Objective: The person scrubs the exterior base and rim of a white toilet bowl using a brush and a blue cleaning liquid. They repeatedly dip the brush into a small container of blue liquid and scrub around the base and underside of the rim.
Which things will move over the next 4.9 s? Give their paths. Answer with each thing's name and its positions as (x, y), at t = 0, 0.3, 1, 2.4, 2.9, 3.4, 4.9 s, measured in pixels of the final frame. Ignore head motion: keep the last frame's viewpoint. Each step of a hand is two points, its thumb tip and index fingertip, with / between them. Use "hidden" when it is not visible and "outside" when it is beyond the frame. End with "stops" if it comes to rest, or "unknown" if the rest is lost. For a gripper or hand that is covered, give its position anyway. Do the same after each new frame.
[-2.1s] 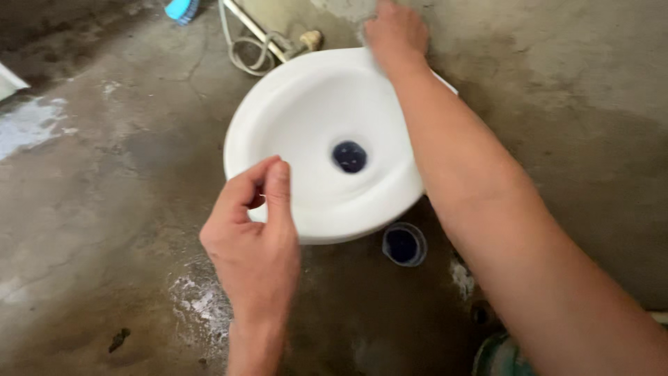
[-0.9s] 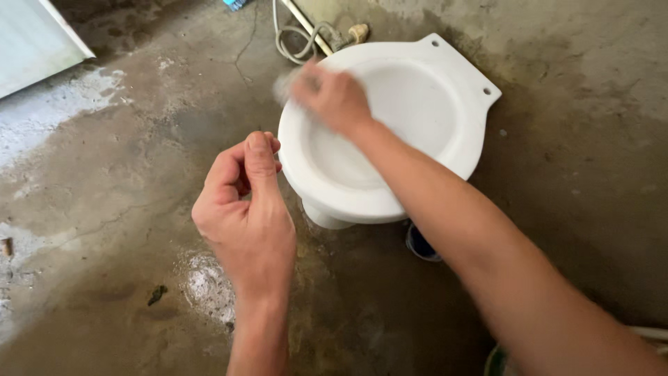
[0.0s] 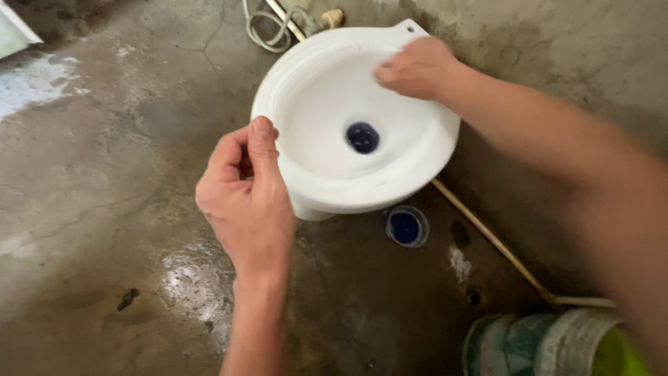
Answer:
grey-white hand scrub brush: (384, 73) (389, 134) (391, 150) (398, 214) (404, 207) (398, 201) hidden
left hand: (261, 124)/(272, 131) (291, 135)/(295, 141) (282, 137)/(285, 150) (289, 151)/(295, 166) (303, 147)/(307, 162) (379, 171)/(365, 175) (400, 210)/(391, 192)
right hand: (393, 81)/(395, 76) (386, 135)/(393, 131) (376, 159)/(390, 160) (370, 236)/(372, 231) (378, 235)/(375, 228) (387, 230)/(376, 218) (382, 172)/(378, 172)

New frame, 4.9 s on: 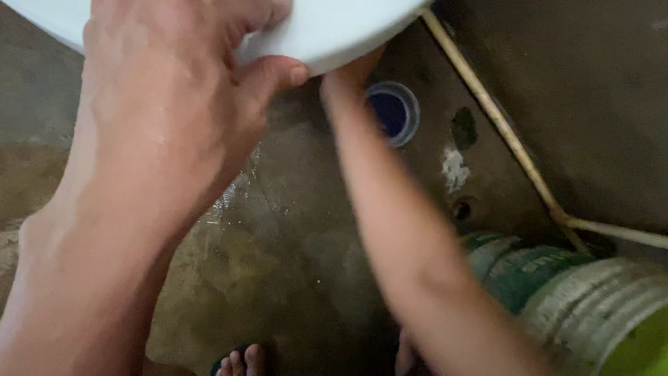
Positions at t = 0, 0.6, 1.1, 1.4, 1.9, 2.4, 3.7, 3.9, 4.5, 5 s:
grey-white hand scrub brush: hidden (381, 126) (379, 124) (364, 92) hidden hidden outside outside outside outside
left hand: (292, 72)/(267, 26) (288, 73)/(271, 16) (281, 72)/(270, 20) (288, 71)/(267, 17) (309, 90)/(256, 11) (298, 110)/(288, 37) (280, 141)/(289, 115) (321, 133)/(328, 120) (304, 122)/(325, 105) (290, 59)/(290, 35)
right hand: (348, 24)/(342, 24) (389, 103)/(386, 103) (377, 101)/(385, 103) (384, 77)/(379, 70) outside outside outside outside outside outside

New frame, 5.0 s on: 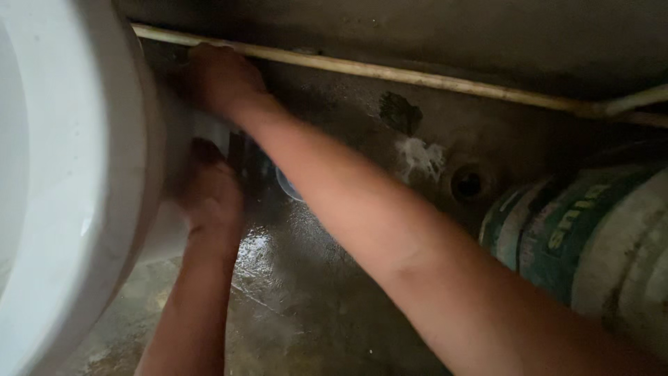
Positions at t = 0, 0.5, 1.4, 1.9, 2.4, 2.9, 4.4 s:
grey-white hand scrub brush: (179, 84) (172, 71) (173, 76) (173, 79) (165, 70) (167, 64) (188, 84)
left hand: (216, 162)/(201, 144) (229, 159)/(213, 154) (238, 161)/(217, 146) (229, 166)/(208, 148) (228, 163)/(196, 133) (229, 159)/(203, 129) (233, 161)/(227, 157)
right hand: (180, 76)/(196, 71) (172, 64)/(183, 70) (169, 67)/(186, 66) (169, 68)/(179, 73) (155, 52)/(168, 52) (166, 45)/(178, 42) (175, 65)/(182, 68)

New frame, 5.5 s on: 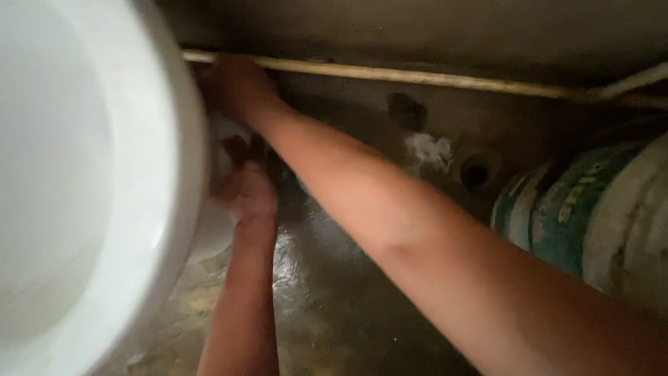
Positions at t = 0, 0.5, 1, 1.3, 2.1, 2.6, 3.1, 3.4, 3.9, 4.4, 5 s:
grey-white hand scrub brush: hidden hidden (240, 196) (245, 163) (198, 72) (198, 61) (149, 40) (139, 16) (151, 27) (173, 43) outside
left hand: (246, 163)/(230, 131) (282, 307)/(257, 251) (282, 348)/(269, 298) (290, 325)/(262, 284) (185, 257)/(138, 230) (226, 150)/(217, 137) (232, 164)/(213, 141) (244, 164)/(223, 141) (243, 173)/(236, 159) (237, 154)/(226, 159) (300, 331)/(273, 288)
right hand: (199, 89)/(212, 90) (195, 79)/(202, 84) (242, 131)/(241, 141) (242, 160)/(244, 167) (208, 60)/(215, 55) (206, 48)/(208, 34) (159, 10)/(147, 12) outside outside outside outside

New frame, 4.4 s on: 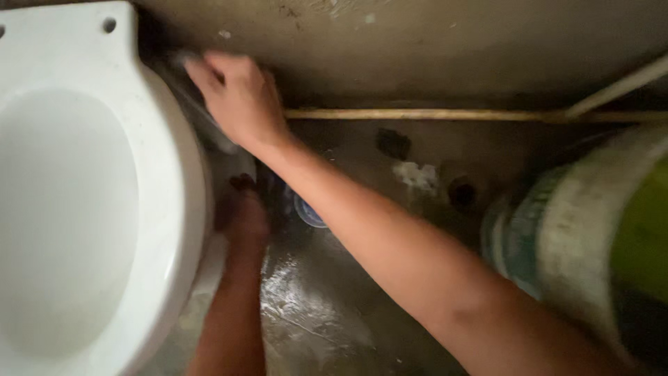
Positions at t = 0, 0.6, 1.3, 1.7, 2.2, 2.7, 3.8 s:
grey-white hand scrub brush: (198, 99) (130, 64) (241, 198) (224, 141) (226, 145) (257, 235) (296, 264)
left hand: (251, 182)/(242, 187) (309, 335)/(285, 298) (292, 345)/(269, 314) (298, 348)/(287, 326) (305, 356)/(295, 335) (300, 357)/(291, 331) outside
right hand: (187, 57)/(198, 61) (109, 43)/(118, 13) (242, 161)/(259, 147) (229, 123)/(247, 115) (207, 116)/(210, 113) (230, 217)/(234, 220) (299, 277)/(300, 266)

